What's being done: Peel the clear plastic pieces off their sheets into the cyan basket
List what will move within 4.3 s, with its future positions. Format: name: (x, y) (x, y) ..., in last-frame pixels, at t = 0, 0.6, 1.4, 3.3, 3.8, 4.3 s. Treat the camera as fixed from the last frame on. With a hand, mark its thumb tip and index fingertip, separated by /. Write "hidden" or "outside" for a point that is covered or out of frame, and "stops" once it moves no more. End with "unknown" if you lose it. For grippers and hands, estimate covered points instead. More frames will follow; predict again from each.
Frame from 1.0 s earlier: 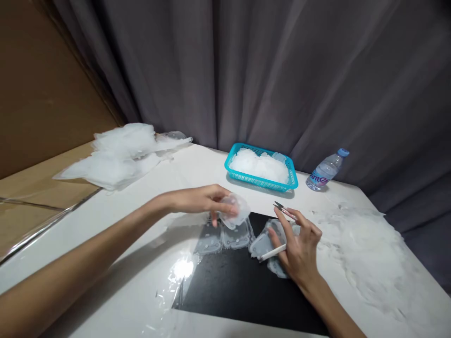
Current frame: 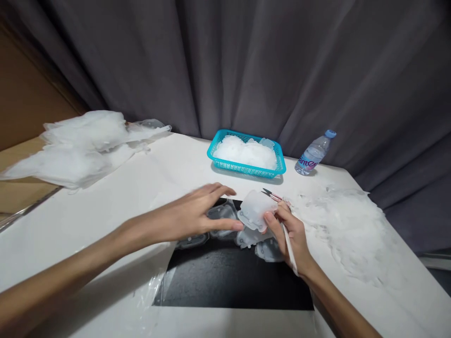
white craft knife: (290, 248) (281, 264) (286, 270) (256, 272) hidden hidden
long clear plastic sheet of molded pieces: (261, 242) (261, 242) (261, 242) (260, 226) (243, 251) (233, 254)
short clear plastic sheet of molded pieces: (204, 225) (204, 225) (204, 225) hidden (118, 204) (118, 204)
clear plastic piece: (256, 210) (255, 221) (258, 230) hidden hidden hidden
left hand: (236, 226)/(234, 200) (250, 220)/(250, 215) (246, 218)/(249, 226) unknown
right hand: (266, 213)/(264, 231) (264, 220)/(261, 210) (273, 221)/(268, 222) (246, 244)/(246, 232) (200, 323)/(202, 301) outside/(201, 304)

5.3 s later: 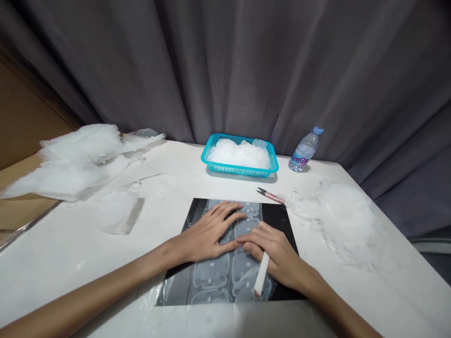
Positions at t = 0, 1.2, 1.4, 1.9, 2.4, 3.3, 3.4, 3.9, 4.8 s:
white craft knife: (262, 272) (259, 277) (263, 289) (267, 318) (268, 306) (291, 236) (289, 230) (288, 237) (282, 241)
long clear plastic sheet of molded pieces: (229, 258) (227, 275) (232, 275) (227, 274) (224, 261) (233, 269) stops
left hand: (241, 244)/(249, 218) (245, 238)/(245, 219) (243, 233)/(244, 211) (239, 236)/(251, 224) (246, 223)/(246, 198) (252, 247)/(251, 218) (252, 247)/(251, 217) (254, 248)/(250, 216) (254, 248)/(248, 212)
right hand: (244, 248)/(237, 247) (258, 311)/(264, 269) (264, 333)/(266, 277) (265, 323)/(257, 322) (264, 328)/(249, 323) (276, 222)/(261, 232) (268, 221)/(260, 231) (258, 236)/(257, 238) (258, 239)/(255, 240)

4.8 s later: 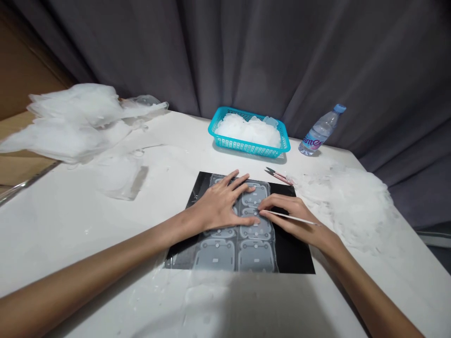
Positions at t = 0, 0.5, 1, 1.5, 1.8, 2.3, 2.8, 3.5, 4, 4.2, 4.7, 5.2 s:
white craft knife: (289, 217) (287, 219) (295, 220) (286, 227) (282, 230) (296, 177) (310, 226) (285, 220) (273, 224) (273, 226) (274, 212) (279, 215)
clear plastic piece: (254, 194) (254, 194) (254, 194) (254, 194) (254, 194) (265, 171) (249, 193) (249, 196) (248, 200) (247, 199) (256, 191) (256, 191)
left hand: (258, 223)/(253, 189) (258, 223)/(253, 188) (261, 223)/(255, 188) (260, 222)/(254, 188) (260, 221)/(253, 187) (260, 218)/(246, 170) (259, 189)/(248, 202) (259, 201)/(259, 198) (260, 204)/(255, 202) (261, 205)/(256, 204) (243, 190)/(237, 182) (241, 197)/(233, 179)
right hand: (264, 213)/(260, 214) (264, 213)/(259, 214) (269, 213)/(265, 215) (264, 216)/(258, 216) (262, 214)/(252, 205) (279, 166)/(272, 171) (272, 208)/(254, 205) (264, 205)/(262, 206) (265, 204)/(265, 207) (265, 205)/(265, 208) (271, 198)/(273, 202) (265, 207)/(264, 197)

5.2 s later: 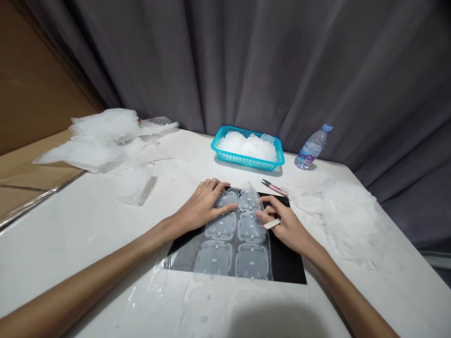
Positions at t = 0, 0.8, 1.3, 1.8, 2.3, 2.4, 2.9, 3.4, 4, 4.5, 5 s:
white craft knife: (272, 223) (248, 256) (230, 305) (261, 287) (268, 227) (269, 221) (234, 280) (256, 275) (242, 313) (288, 316) (295, 222)
long clear plastic sheet of molded pieces: (235, 243) (233, 227) (225, 231) (228, 239) (222, 245) (222, 246) (216, 244) (225, 249) (213, 260) (231, 253) (238, 252)
left hand: (237, 205)/(232, 189) (202, 211)/(179, 218) (195, 208)/(186, 197) (222, 227)/(234, 204) (217, 232)/(222, 202) (215, 237)/(217, 204) (224, 251)/(245, 222) (233, 270)/(237, 224) (221, 240)/(232, 217) (248, 242)/(246, 210) (255, 237)/(259, 210)
right hand: (259, 215)/(258, 206) (230, 246)/(240, 237) (234, 268)/(231, 263) (271, 263)/(262, 268) (291, 224)/(276, 208) (287, 218)/(276, 209) (238, 264)/(236, 258) (251, 257)/(252, 258) (232, 307)/(233, 290) (270, 287)/(269, 296) (266, 216)/(268, 221)

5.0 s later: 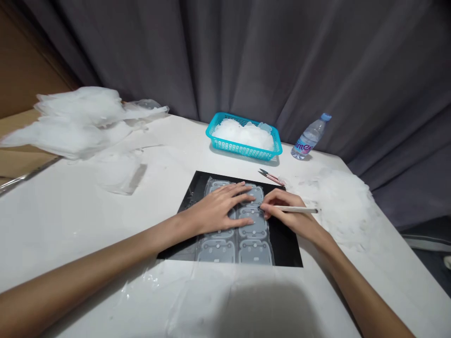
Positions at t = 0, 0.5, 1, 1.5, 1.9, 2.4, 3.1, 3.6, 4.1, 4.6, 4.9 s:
white craft knife: (292, 209) (285, 212) (282, 218) (286, 217) (284, 221) (283, 227) (303, 180) (301, 203) (279, 204) (281, 201) (263, 199)
clear plastic piece: (252, 196) (252, 196) (252, 196) (252, 196) (252, 196) (252, 196) (275, 174) (245, 195) (246, 193) (248, 201) (248, 213)
left hand: (252, 226)/(255, 199) (254, 233)/(254, 196) (255, 233)/(254, 196) (253, 232)/(255, 195) (254, 231)/(255, 196) (255, 231)/(255, 196) (255, 219)/(245, 178) (258, 189)/(253, 200) (254, 188)/(253, 198) (256, 195)/(253, 205) (257, 205)/(250, 214)
right hand: (264, 204)/(265, 209) (260, 210)/(259, 213) (261, 211)/(258, 215) (262, 211)/(260, 213) (262, 213)/(258, 215) (259, 213)/(253, 213) (284, 167)/(280, 167) (266, 199)/(257, 202) (258, 198)/(256, 195) (266, 192)/(259, 187) (247, 193)/(245, 195)

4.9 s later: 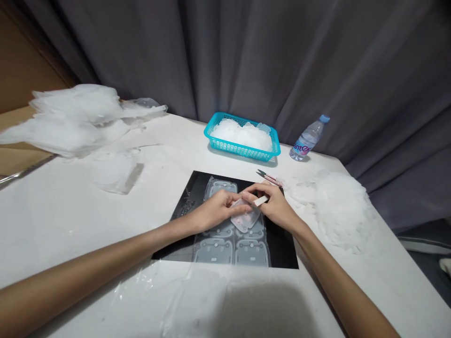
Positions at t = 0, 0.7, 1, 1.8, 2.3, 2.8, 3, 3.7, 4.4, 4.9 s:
white craft knife: (260, 201) hidden hidden (265, 190) (267, 199) (264, 205) stops
red-handled snips: (269, 177) (269, 177) (269, 177) (269, 177) (269, 177) (268, 178) (269, 174) (266, 196) (261, 200) (260, 201)
left hand: (254, 207)/(247, 216) (251, 208)/(244, 217) (249, 212)/(249, 213) (254, 226)/(251, 231) (254, 205)/(245, 206) (251, 202)/(250, 206) (251, 201)/(250, 205) (250, 204)/(254, 205) (252, 211)/(253, 216) (253, 212)/(255, 216)
right hand: (244, 194)/(242, 197) (257, 189)/(256, 201) (259, 205)/(260, 207) (267, 187)/(267, 190) (259, 203)/(264, 195) (267, 178)/(266, 175) (271, 176)/(266, 180) (270, 203)/(259, 202) (268, 209)/(254, 199) (269, 209)/(254, 201)

